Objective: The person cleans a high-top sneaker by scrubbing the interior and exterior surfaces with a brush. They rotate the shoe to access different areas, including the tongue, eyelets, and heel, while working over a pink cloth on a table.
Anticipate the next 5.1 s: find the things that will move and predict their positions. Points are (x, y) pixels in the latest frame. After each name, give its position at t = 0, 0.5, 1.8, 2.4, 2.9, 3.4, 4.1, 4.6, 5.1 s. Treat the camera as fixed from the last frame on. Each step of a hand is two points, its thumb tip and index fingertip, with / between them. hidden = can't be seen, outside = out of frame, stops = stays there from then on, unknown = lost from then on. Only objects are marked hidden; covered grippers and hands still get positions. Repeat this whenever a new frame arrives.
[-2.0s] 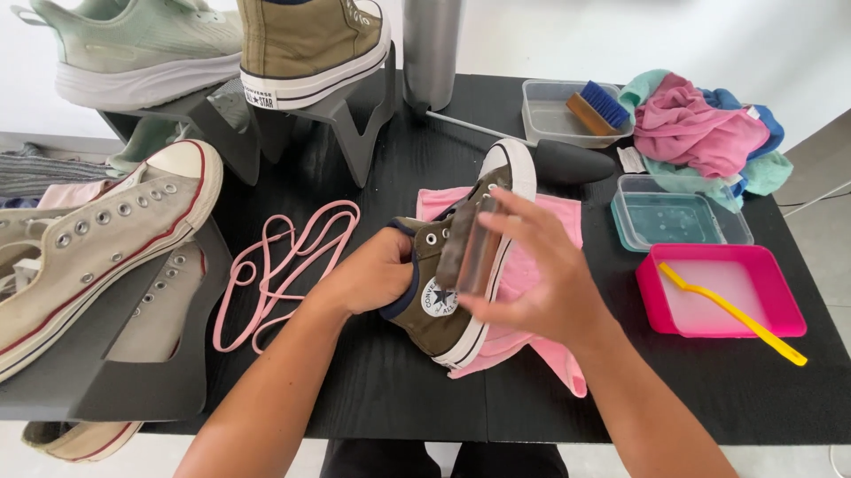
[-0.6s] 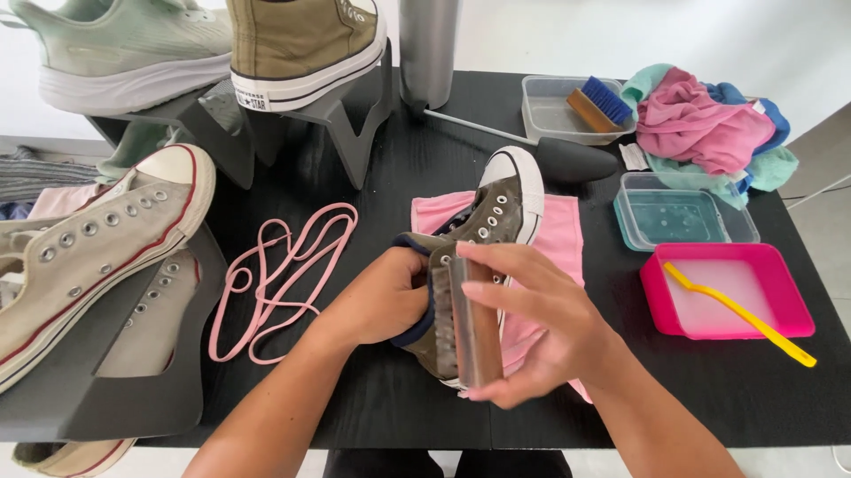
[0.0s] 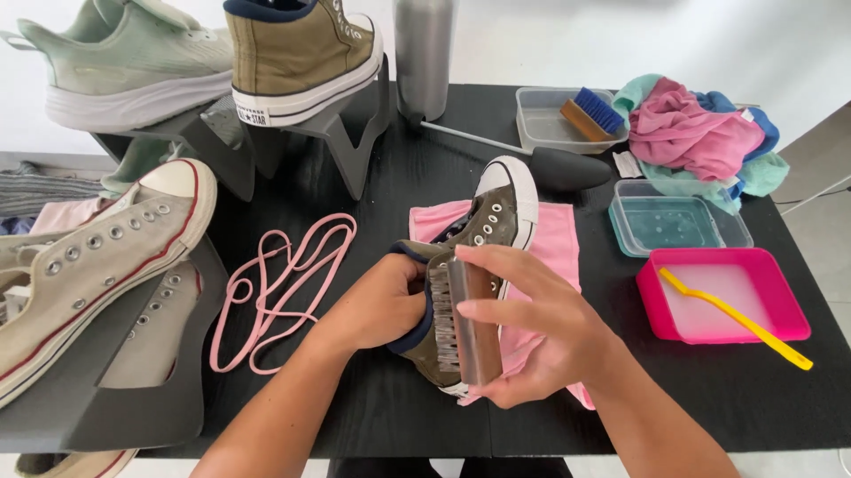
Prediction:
olive high-top sneaker: (459, 259) (461, 279) (458, 271) stops
brown wooden shoe brush with dark bristles: (468, 323) (508, 236) (491, 307) (495, 281) (491, 275) (482, 301) (482, 319) (488, 291) (490, 288)
left hand: (435, 291)/(460, 299) (444, 287)/(462, 294) (442, 284)/(465, 280) (446, 283)/(463, 285) (446, 283)/(464, 284) (441, 278)/(459, 286) (437, 296)/(457, 305) (439, 297)/(461, 304) (444, 294)/(468, 299)
right hand: (469, 381)/(464, 308) (488, 286)/(501, 216) (483, 367)/(477, 282) (479, 338)/(483, 259) (476, 337)/(476, 254) (472, 372)/(470, 290) (482, 380)/(473, 285) (479, 354)/(475, 269) (500, 350)/(480, 275)

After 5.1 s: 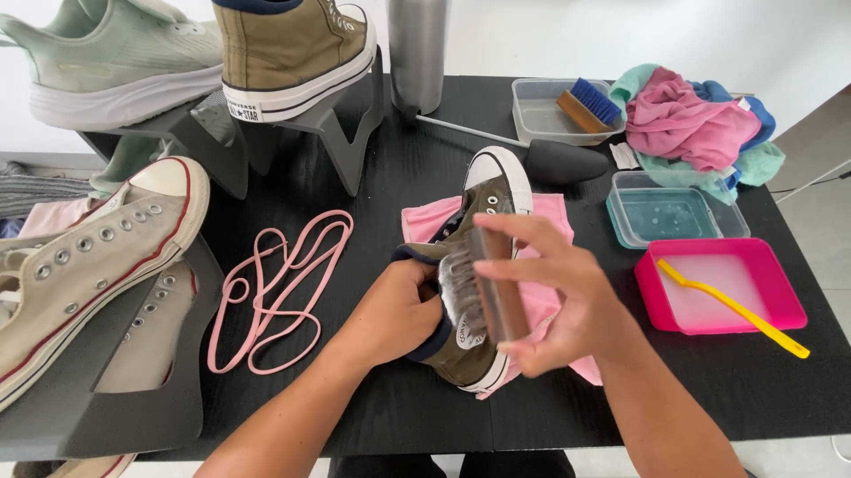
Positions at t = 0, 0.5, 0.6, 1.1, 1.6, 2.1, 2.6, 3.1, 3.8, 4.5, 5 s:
olive high-top sneaker: (457, 268) (465, 272) (464, 274) (463, 275) (462, 272) (468, 274) (467, 272) (469, 273) (470, 271) (458, 252) (456, 251)
brown wooden shoe brush with dark bristles: (492, 284) (502, 264) (514, 230) (480, 247) (500, 268) (518, 223) (499, 249) (504, 250) (514, 273) (506, 248) (500, 250)
left hand: (445, 291)/(470, 295) (446, 294)/(472, 295) (452, 292)/(473, 294) (449, 296)/(460, 307) (448, 293)/(465, 300) (449, 290)/(472, 291) (457, 282)/(466, 293) (465, 270)/(467, 292) (465, 268)/(465, 291) (445, 267)/(460, 262) (443, 260)/(453, 259)
right hand: (503, 346)/(482, 271) (496, 333)/(512, 255) (486, 303)/(530, 237) (468, 313)/(496, 247) (499, 328)/(499, 263) (500, 276)/(516, 231) (490, 305)/(504, 225) (487, 295)/(505, 210) (497, 318)/(502, 222) (489, 298)/(502, 210) (476, 303)/(493, 215)

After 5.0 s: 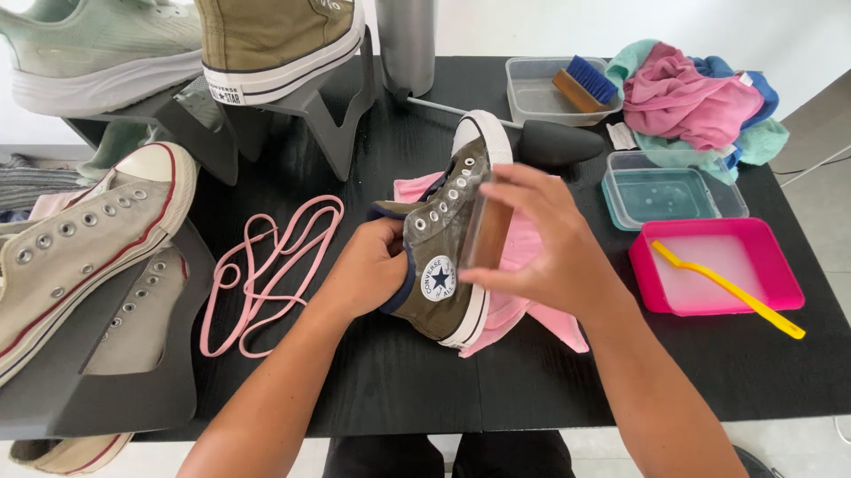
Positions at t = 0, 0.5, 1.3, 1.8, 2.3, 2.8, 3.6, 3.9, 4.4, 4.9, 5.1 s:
brown wooden shoe brush with dark bristles: (484, 231) (479, 254) (483, 252) (484, 238) (475, 272) (454, 312) (448, 330) (476, 260) (468, 261) (463, 263) (457, 285)
right hand: (461, 285)/(476, 196) (459, 313)/(462, 214) (458, 290)/(472, 206) (458, 293)/(471, 213) (455, 332)/(458, 251) (436, 372)/(435, 295) (427, 386)/(435, 309) (445, 315)/(466, 241) (440, 316)/(461, 245) (424, 323)/(455, 255) (430, 346)/(452, 264)

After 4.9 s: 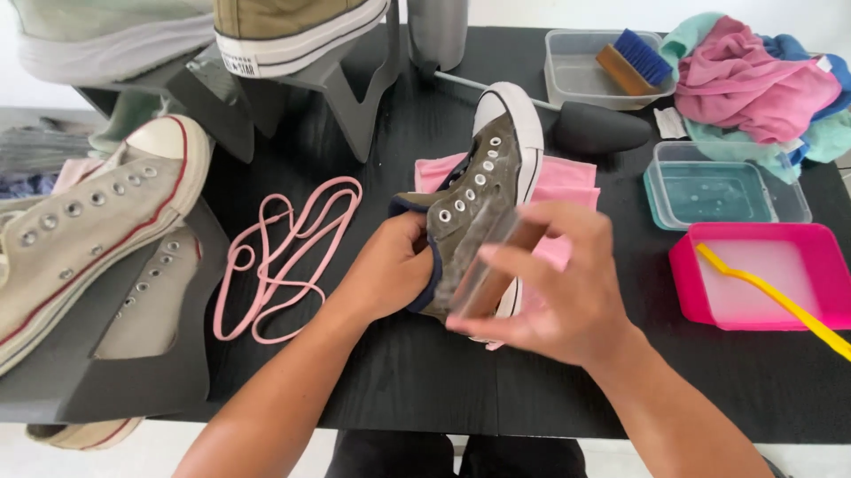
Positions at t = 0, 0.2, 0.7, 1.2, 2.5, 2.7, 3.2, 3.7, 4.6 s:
olive high-top sneaker: (465, 215) (472, 217) (469, 221) (470, 225) (476, 256) (471, 264) (484, 276) (493, 285) (475, 276)
brown wooden shoe brush with dark bristles: (492, 266) (485, 290) (482, 273) (484, 298) (540, 240) (560, 195) (581, 191) (591, 185) (575, 214)
left hand: (446, 241)/(463, 246) (446, 251)/(465, 250) (449, 250)/(468, 244) (436, 253)/(459, 245) (432, 273)/(455, 252) (433, 269)/(453, 258) (456, 295)/(473, 277) (462, 307)/(477, 289) (457, 287)/(469, 268)
right hand: (445, 326)/(484, 258) (451, 351)/(481, 268) (443, 318)/(484, 269) (459, 362)/(474, 280) (529, 291)/(540, 193) (534, 252)/(560, 167) (552, 242)/(576, 162) (565, 239)/(584, 162) (553, 273)/(567, 183)

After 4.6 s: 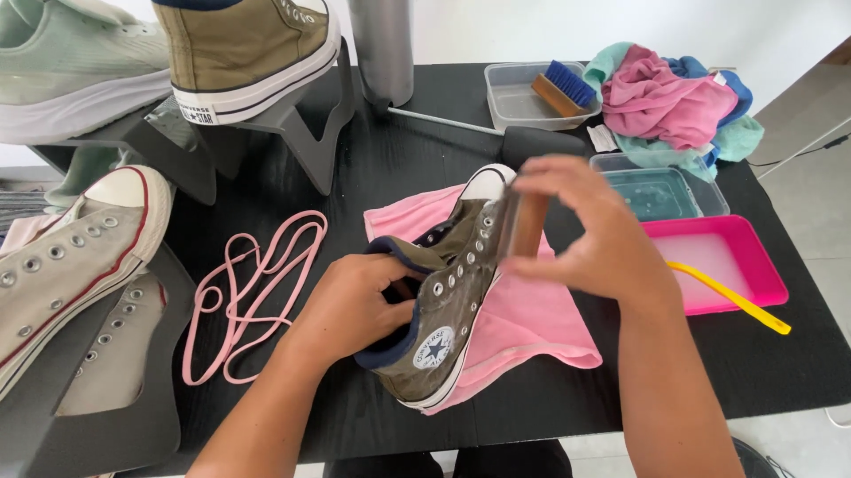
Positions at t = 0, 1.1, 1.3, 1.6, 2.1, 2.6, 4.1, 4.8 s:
olive high-top sneaker: (439, 289) (432, 270) (430, 268) (432, 264) (435, 265) (433, 268) (438, 272) (436, 275)
brown wooden shoe brush with dark bristles: (520, 223) (480, 277) (474, 308) (480, 266) (485, 245) (475, 255) (491, 204) (462, 239)
left hand: (422, 302)/(432, 283) (410, 274)/(409, 264) (407, 275)/(408, 265) (400, 271)/(404, 266) (399, 273)/(409, 263) (412, 277)/(413, 265) (425, 267)/(406, 273) (424, 271)/(405, 280)
right hand: (507, 279)/(509, 196) (467, 322)/(473, 245) (464, 367)/(457, 281) (461, 319)/(472, 240) (459, 292)/(473, 218) (457, 320)/(468, 228) (472, 239)/(498, 175) (442, 289)/(471, 211)

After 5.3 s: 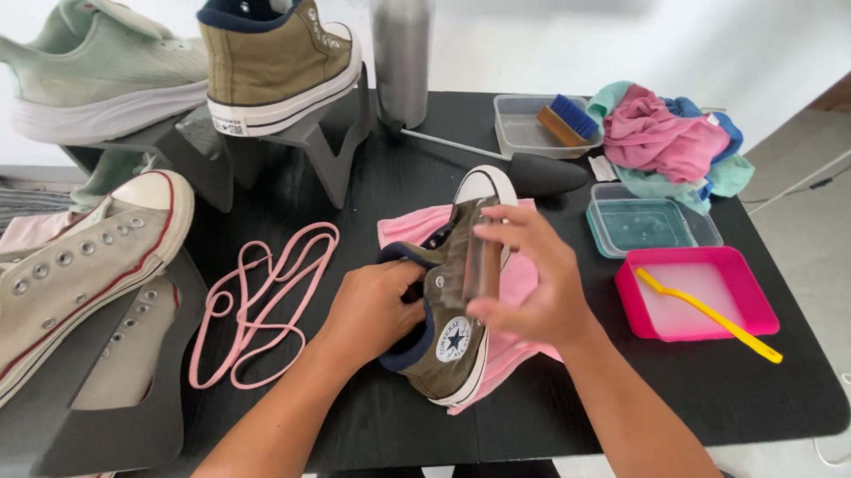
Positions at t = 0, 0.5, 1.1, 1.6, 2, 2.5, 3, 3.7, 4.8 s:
brown wooden shoe brush with dark bristles: (476, 259) (501, 237) (505, 223) (504, 219) (509, 239) (505, 260) (533, 187) (512, 202) (493, 266)
left hand: (436, 286)/(420, 288) (438, 289)/(424, 285) (438, 289)/(424, 282) (439, 291)/(430, 282) (439, 292)/(430, 276) (437, 290)/(428, 278) (439, 293)/(432, 280) (447, 304)/(439, 289) (411, 286)/(418, 275)
right hand: (459, 302)/(481, 228) (478, 268)/(504, 208) (485, 258)/(516, 196) (491, 259)/(525, 183) (493, 289)/(510, 199) (492, 312)/(501, 214) (496, 231)/(544, 177) (498, 243)/(508, 195) (472, 330)/(478, 245)

